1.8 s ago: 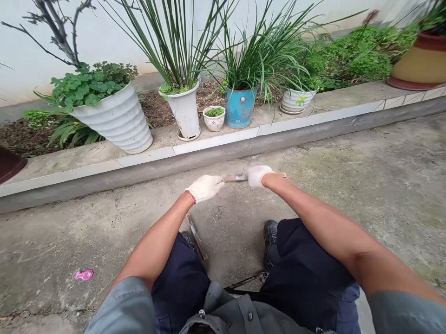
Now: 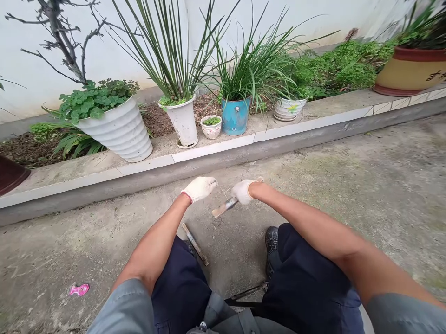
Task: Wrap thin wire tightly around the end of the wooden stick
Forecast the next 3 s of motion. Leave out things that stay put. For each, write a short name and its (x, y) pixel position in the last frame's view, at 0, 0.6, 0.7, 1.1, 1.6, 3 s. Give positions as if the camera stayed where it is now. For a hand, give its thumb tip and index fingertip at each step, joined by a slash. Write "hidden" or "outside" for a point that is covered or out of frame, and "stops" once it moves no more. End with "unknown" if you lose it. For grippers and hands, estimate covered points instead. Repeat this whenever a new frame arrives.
wooden stick with wire-wrapped band: (231, 202) (242, 170) (239, 195) (226, 178) (237, 199) (243, 174)
left hand: (216, 184)/(216, 190) (223, 191)/(218, 199) (220, 185)/(217, 192) (221, 191)/(219, 199) (221, 187)/(218, 195) (224, 192)/(218, 201)
right hand: (240, 206)/(240, 202) (245, 180)/(248, 177) (246, 199)/(245, 195) (231, 189)/(234, 186) (248, 205)/(247, 201) (250, 183)/(251, 180)

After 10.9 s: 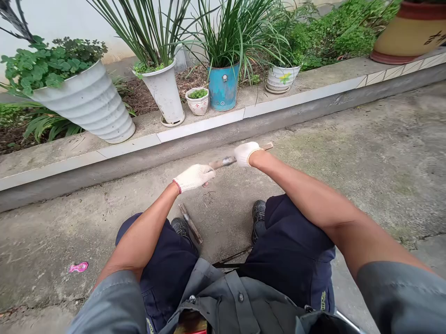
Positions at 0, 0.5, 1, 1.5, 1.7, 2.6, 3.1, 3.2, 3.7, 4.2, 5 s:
wooden stick with wire-wrapped band: (229, 161) (218, 146) (224, 147) (229, 148) (228, 175) (229, 175) (227, 140) (228, 145) (224, 169) (229, 164) (230, 167)
left hand: (214, 174)/(209, 183) (212, 165)/(208, 177) (208, 165)/(206, 172) (214, 171)/(210, 180) (209, 167)/(207, 175) (207, 167)/(204, 176) (215, 173)/(208, 184) (214, 175)/(208, 185) (211, 171)/(207, 179) (210, 170)/(209, 177) (214, 175)/(210, 183)
right hand: (240, 166)/(239, 162) (225, 157)/(228, 154) unknown

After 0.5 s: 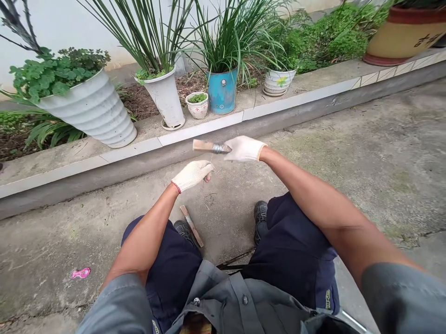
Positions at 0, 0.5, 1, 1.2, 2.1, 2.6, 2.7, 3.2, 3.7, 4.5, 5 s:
wooden stick with wire-wrapped band: (220, 148) (225, 149) (230, 150) (230, 177) (231, 176) (227, 143) (229, 148) (225, 171) (230, 166) (231, 169) (222, 152)
left hand: (214, 168)/(210, 179) (210, 167)/(208, 174) (216, 173)/(212, 182) (211, 169)/(209, 177) (209, 169)/(207, 178) (217, 175)/(210, 186) (216, 177)/(210, 187) (213, 173)/(209, 181) (212, 172)/(211, 179) (216, 177)/(213, 185) (218, 176)/(213, 186)

